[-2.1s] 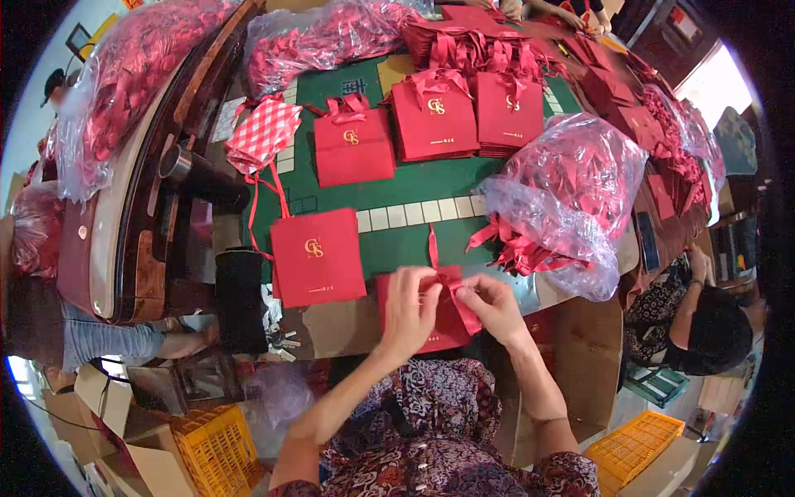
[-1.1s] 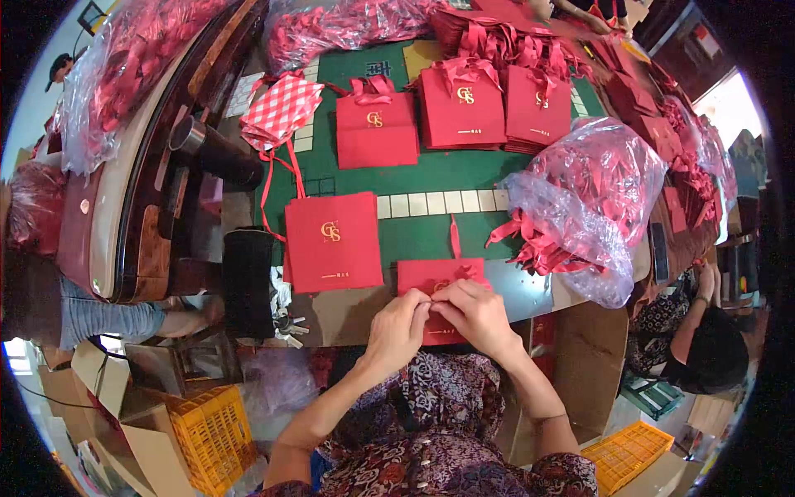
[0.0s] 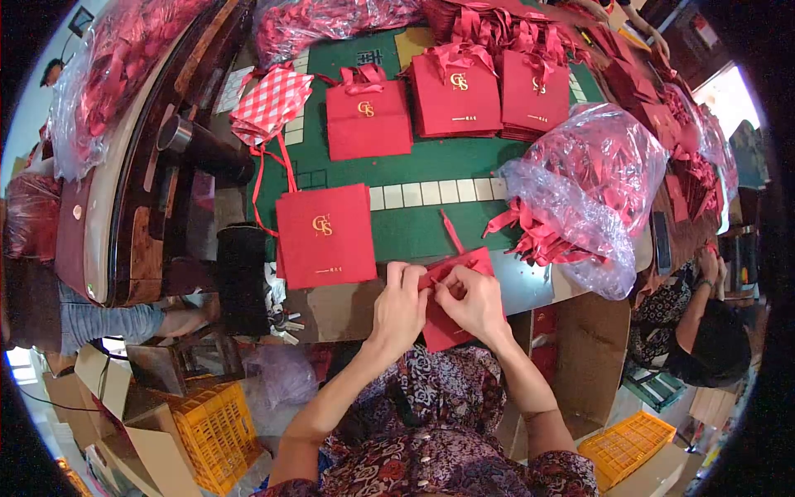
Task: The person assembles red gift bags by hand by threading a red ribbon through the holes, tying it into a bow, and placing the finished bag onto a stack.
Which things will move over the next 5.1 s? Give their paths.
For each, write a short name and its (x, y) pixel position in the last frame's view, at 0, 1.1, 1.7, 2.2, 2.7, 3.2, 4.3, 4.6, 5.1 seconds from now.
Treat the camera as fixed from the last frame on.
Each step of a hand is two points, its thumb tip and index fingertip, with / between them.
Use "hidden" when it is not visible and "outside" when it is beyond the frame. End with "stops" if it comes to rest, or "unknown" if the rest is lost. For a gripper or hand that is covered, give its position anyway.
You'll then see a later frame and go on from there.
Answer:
red gift bag with gold logo: (452, 303) (459, 306) (457, 324) (456, 321) (455, 313) (452, 314) (459, 317) (440, 319) (453, 289)
red ribbon: (467, 265) (464, 258) (472, 312) (458, 300) (458, 293) (453, 291) (486, 250) (466, 248) (479, 233)
left hand: (425, 291)/(420, 271) (427, 290)/(428, 281) (438, 298)/(436, 292) (438, 297)/(435, 291) (436, 258)/(428, 246) (443, 252)/(438, 253) (443, 330)/(434, 288) (424, 333)/(416, 292) (459, 329)/(465, 293)
right hand: (442, 285)/(450, 286) (437, 293)/(448, 290) (449, 285)/(449, 280) (439, 255)/(439, 258) (456, 237)/(469, 235) (455, 249)/(453, 249) (502, 205)/(497, 212) (495, 214)/(489, 213) (496, 237)/(499, 232)

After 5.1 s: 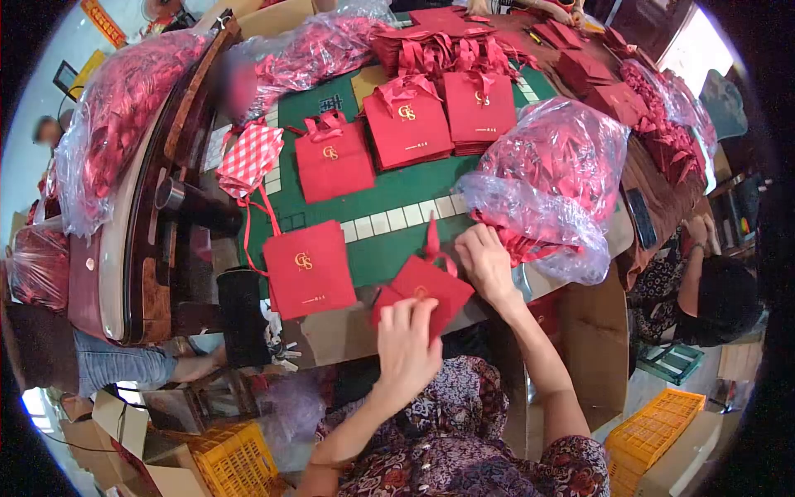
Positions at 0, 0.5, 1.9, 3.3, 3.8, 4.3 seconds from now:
red gift bag with gold logo: (421, 299) (428, 314) (423, 324) (418, 310) (408, 306) (408, 306)
red ribbon: (435, 246) (437, 251) (394, 270) (390, 253) stops
red ribbon: hidden (489, 267) (431, 286) (437, 288) (440, 300) (429, 292)
left hand: (435, 336)/(431, 301) (441, 307)/(442, 271) (420, 307)/(423, 295) (420, 280)/(412, 274) (451, 325)/(449, 310) (414, 307)/(425, 302)
right hand: (461, 248)/(462, 243) (476, 313)/(481, 306) (431, 300)/(438, 292) (457, 321)/(467, 311) (434, 282)/(445, 286) (427, 339)/(421, 327)

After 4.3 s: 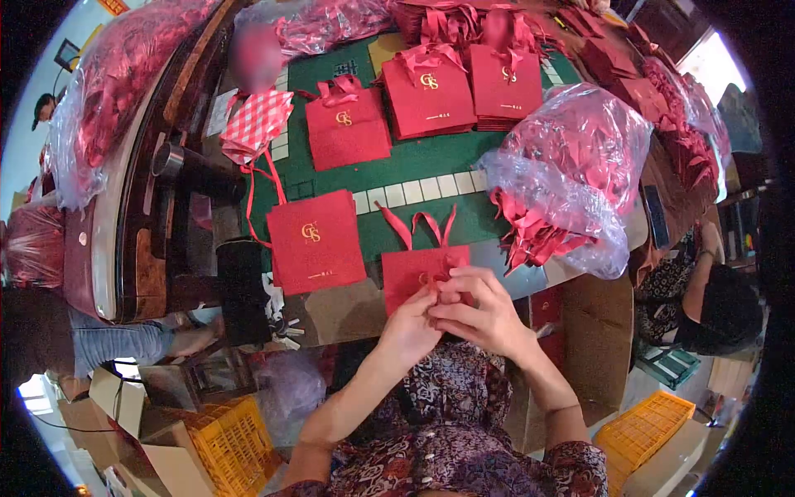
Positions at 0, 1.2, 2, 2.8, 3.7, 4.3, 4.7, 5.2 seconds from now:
red gift bag with gold logo: (422, 285) (438, 294) (440, 298) (439, 311) (437, 315) (441, 317) (452, 297) (444, 322)
red ribbon: (406, 224) (412, 231) (412, 240) (421, 246) (424, 246) (434, 241) (453, 239) (456, 248)
red ribbon: (447, 273) (453, 253) (458, 249) (450, 296) (447, 298) (452, 304) (472, 287) (474, 259)
left hand: (429, 288)/(441, 284) (415, 278)/(413, 259) (424, 280)/(414, 271) (423, 276)/(419, 269) (420, 259)/(408, 251) (435, 265)/(430, 263) (446, 285)/(427, 251) (434, 314)/(415, 273)
right hand: (442, 324)/(438, 311) (430, 277)/(437, 275) (441, 276)/(439, 265) (444, 230)/(445, 229) (451, 253)/(451, 247) (444, 256)/(439, 256) (477, 231)/(473, 238) (477, 211)/(473, 208)

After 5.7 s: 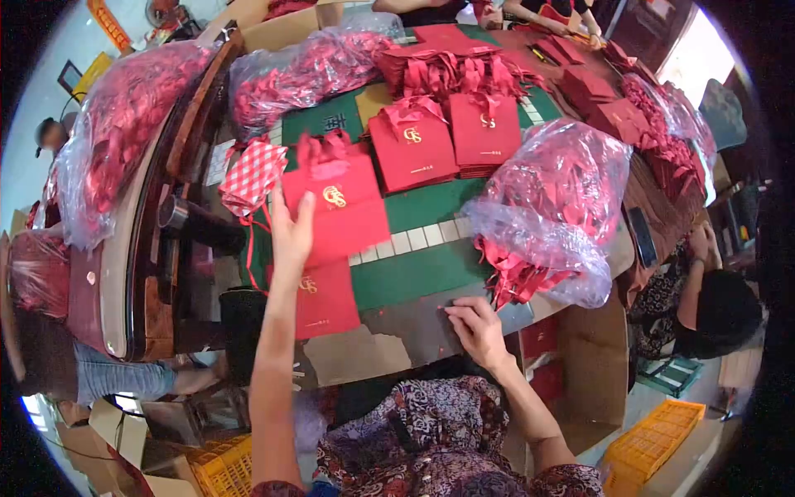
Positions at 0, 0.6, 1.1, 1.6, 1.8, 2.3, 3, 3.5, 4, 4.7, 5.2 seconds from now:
red gift bag with gold logo: (317, 296) (317, 296) (363, 318) (413, 347) (414, 348) (417, 348) (422, 354) (409, 348) (415, 354) (418, 346) (409, 345)
red ribbon: hidden hidden (483, 307) (488, 316) (490, 314) (490, 312) (446, 331) (460, 344) (442, 312) (465, 306) (442, 313)
left hand: (304, 191)/(288, 176) (324, 256)/(306, 234) (377, 291)/(364, 283) (420, 315)/(420, 306) (419, 317)/(421, 309) (422, 318)/(425, 311) (432, 327)/(423, 319) (439, 337)/(438, 332) (420, 322)/(414, 313) (422, 305)/(418, 298) (421, 349)/(410, 332)
right hand: (455, 318)/(453, 309) (493, 293)/(495, 283) (450, 336)/(452, 333) (441, 324)/(445, 318) (440, 321)/(444, 316) (436, 321)/(440, 315) (445, 313)/(443, 305) (442, 325)/(439, 325) (480, 296)/(475, 291) (538, 296)/(521, 289) (436, 343)/(429, 331)

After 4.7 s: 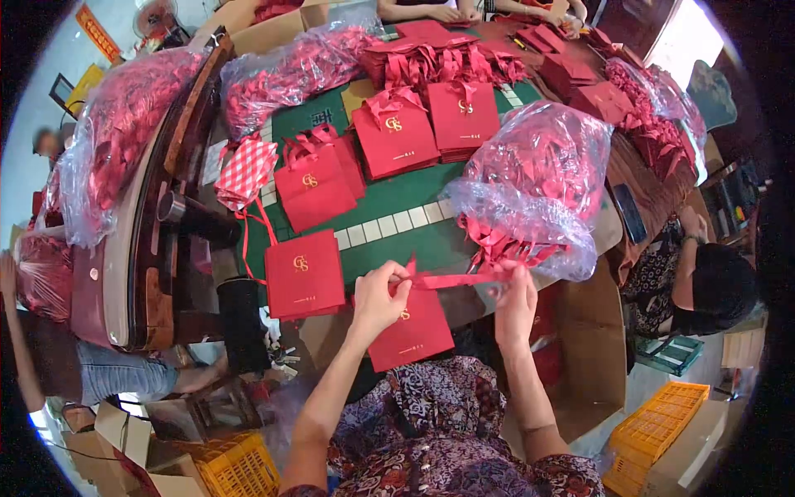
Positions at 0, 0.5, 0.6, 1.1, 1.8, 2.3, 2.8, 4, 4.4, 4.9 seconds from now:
red gift bag with gold logo: (407, 324) (399, 323) (399, 323) (399, 323) (403, 322) (418, 323) (421, 331) (421, 336) (420, 333) (413, 339)
red ribbon: (450, 281) (428, 289) (427, 289) (427, 290) (426, 285) (447, 282) (452, 291) (445, 294) (429, 274) (433, 329)
left hand: (409, 283)/(404, 277) (410, 325)/(398, 309) (412, 330)/(401, 312) (404, 328)/(408, 320) (386, 344)/(366, 320) (397, 319)/(383, 290) (399, 318)/(393, 301) (393, 322)/(393, 313) (403, 312)/(390, 303) (401, 315)/(397, 311)
right hand: (521, 268)/(504, 262) (425, 320)/(417, 308) (423, 321)/(417, 308) (425, 327)/(422, 310) (408, 309)/(406, 300) (417, 306)/(418, 299) (415, 312)/(418, 305) (406, 321)/(410, 311) (414, 296)/(414, 291) (404, 305)/(407, 306)

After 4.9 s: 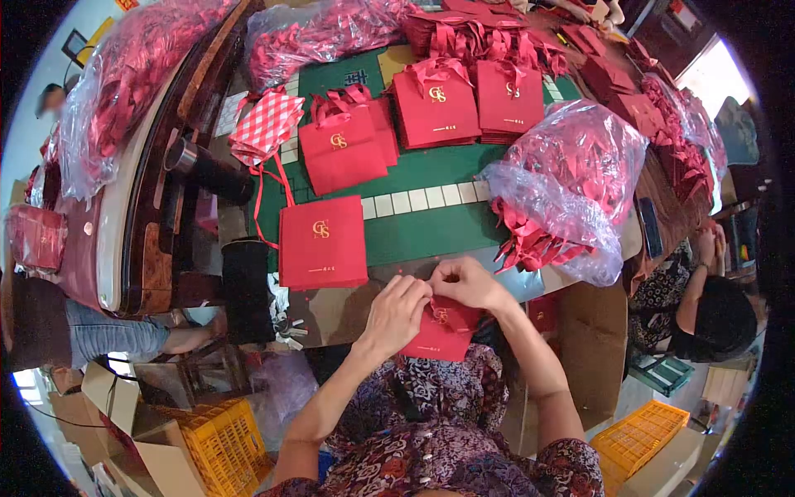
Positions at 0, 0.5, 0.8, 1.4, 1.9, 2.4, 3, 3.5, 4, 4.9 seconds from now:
red gift bag with gold logo: (437, 324) (440, 327) (440, 326) (436, 324) (441, 313) (439, 340) (421, 294) (432, 313) (434, 321) (443, 322)
red ribbon: (457, 316) (448, 301) (448, 300) (454, 305) (466, 298) (463, 274) (426, 244) (470, 258) (451, 261) (449, 265)
left hand: (427, 298)/(424, 294) (416, 292)/(410, 288) (423, 273)/(409, 271) (438, 274)/(429, 271) (440, 286)/(426, 260) (431, 338)/(420, 297) (421, 314)/(421, 292) (447, 309)/(457, 281) (434, 300)/(430, 282) (438, 301)/(443, 292)
right hand: (429, 286)/(430, 288) (462, 249)/(473, 253) (453, 261)/(465, 258) (447, 268)/(442, 265) (464, 258)/(460, 259) (475, 236)/(471, 238) (511, 276)/(511, 266) (493, 290)/(495, 286) (455, 306)/(461, 303) (452, 296)/(463, 298)

